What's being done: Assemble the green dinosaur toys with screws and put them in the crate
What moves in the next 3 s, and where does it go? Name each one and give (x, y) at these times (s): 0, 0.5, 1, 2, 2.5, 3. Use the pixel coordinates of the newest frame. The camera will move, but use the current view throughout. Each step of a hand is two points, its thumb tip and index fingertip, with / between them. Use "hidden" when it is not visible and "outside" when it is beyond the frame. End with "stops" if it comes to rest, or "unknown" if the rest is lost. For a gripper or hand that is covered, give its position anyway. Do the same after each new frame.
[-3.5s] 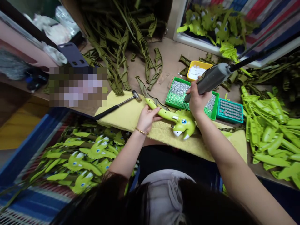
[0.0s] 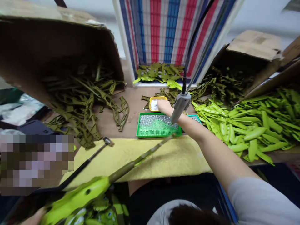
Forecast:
assembled green dinosaur toy: hidden (122, 155) (132, 139) (110, 158) outside (102, 222)
small black-handled hammer: (88, 161) (88, 161) (88, 161) (88, 161) (93, 167) (140, 160)

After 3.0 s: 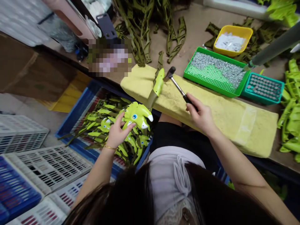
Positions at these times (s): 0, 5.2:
left hand: (134, 123)/(123, 112) (220, 137)/(237, 138)

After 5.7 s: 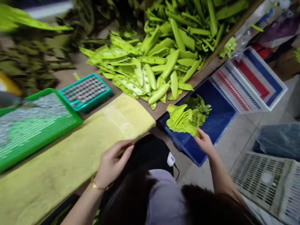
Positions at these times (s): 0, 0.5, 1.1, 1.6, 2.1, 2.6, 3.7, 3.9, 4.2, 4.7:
hollow green dinosaur shell half: (182, 121) (71, 142) (66, 145) (68, 142) (69, 141) (78, 161) (79, 155) (78, 154) (80, 152) (82, 153)
long olive plastic limb: hidden outside outside outside outside outside outside hidden (34, 199) (24, 205)
left hand: (135, 148)/(135, 140) (48, 163)/(58, 149) (52, 159)/(61, 146) (53, 158)/(63, 146) (48, 162)/(61, 147) (59, 151)/(51, 141) outside unknown
right hand: (193, 137)/(192, 130) (91, 97)/(91, 96) (66, 132)/(71, 129) (65, 107)/(71, 106) (86, 125)/(82, 117) (85, 150)/(86, 146) (90, 145)/(92, 140) (93, 144)/(89, 143) (92, 147)/(84, 145) (91, 149)/(82, 150)

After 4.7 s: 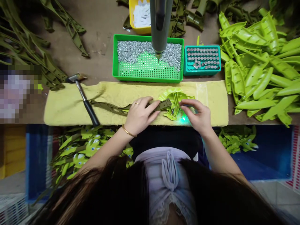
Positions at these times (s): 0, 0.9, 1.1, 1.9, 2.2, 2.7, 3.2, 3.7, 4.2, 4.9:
hollow green dinosaur shell half: (172, 104) (168, 106) (168, 104) (169, 107) (172, 103) (180, 100) (178, 99) (175, 99) (175, 99) (177, 98)
long olive plastic limb: (129, 109) (126, 106) (127, 104) (138, 101) (134, 104) (136, 104) (134, 104) stops
left hand: (158, 111)/(159, 102) (157, 110)/(161, 100) (157, 111)/(162, 100) (125, 96)/(119, 96) (119, 107)/(104, 99) (186, 106)/(186, 105) (172, 103)/(167, 99) (168, 113)/(168, 108) (169, 117)/(170, 109) (173, 109)/(169, 111)
right hand: (182, 107)/(180, 104) (169, 103)/(167, 101) (169, 103)/(167, 100) (173, 102)/(174, 97) (201, 100)/(201, 95) (187, 109)/(184, 108) (173, 107)/(172, 105) (174, 110)/(173, 110) (180, 119)/(180, 115) (179, 115)/(177, 113)

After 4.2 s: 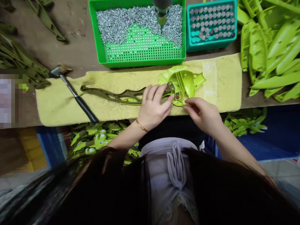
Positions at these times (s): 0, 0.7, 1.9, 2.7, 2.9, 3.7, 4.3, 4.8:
hollow green dinosaur shell half: (178, 84) (180, 84) (180, 77) (171, 84) (174, 82) (168, 101) (170, 96) (170, 95)
long olive plastic limb: (127, 96) (127, 95) (119, 88) (120, 89) (117, 90) (102, 95) (117, 92) (116, 91)
green dinosaur shell half with eye: hidden hidden hidden outside outside (178, 80) (175, 83) (173, 82)
left hand: (172, 106)/(172, 97) (176, 97)/(171, 99) (176, 92)/(171, 96) (169, 101)/(166, 94) (168, 101)/(168, 93) (168, 73)/(158, 54) (134, 109)/(129, 107) (133, 108)/(128, 106)
right hand: (185, 108)/(185, 103) (183, 104)/(180, 101) (179, 100)/(179, 102) outside outside (202, 102)/(219, 43) (190, 92)/(187, 68) (187, 92)/(181, 71)

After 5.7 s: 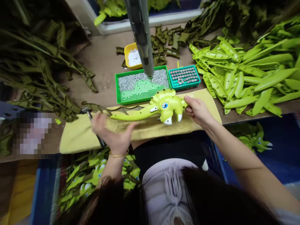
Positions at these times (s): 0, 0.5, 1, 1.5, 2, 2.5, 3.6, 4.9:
hollow green dinosaur shell half: (164, 112) (165, 106) (167, 104) (168, 105) (171, 105) (169, 107) (178, 104) (172, 105)
long olive plastic limb: (123, 109) (114, 121) (113, 121) (108, 126) (116, 112) (123, 107) (128, 114) (114, 113)
green dinosaur shell half with eye: (164, 106) (165, 99) (166, 98) (167, 109) (171, 101) (168, 104) (177, 109) (170, 109)
long olive plastic limb: hidden hidden hidden hidden hidden hidden (254, 66) (226, 71)
left hand: (133, 119)/(121, 110) (146, 118)/(147, 106) (147, 118)/(149, 106) (149, 117)/(148, 109) (128, 122)/(136, 113) (172, 106)/(168, 86) (180, 115)/(175, 102) (172, 114)/(173, 104)
right hand: (183, 94)/(188, 104) (174, 123)/(172, 113) (174, 122)/(175, 109) (175, 110)/(171, 99) (206, 44)/(206, 35) (252, 18)/(257, 16) (194, 95)/(184, 94) (177, 51)/(177, 45)

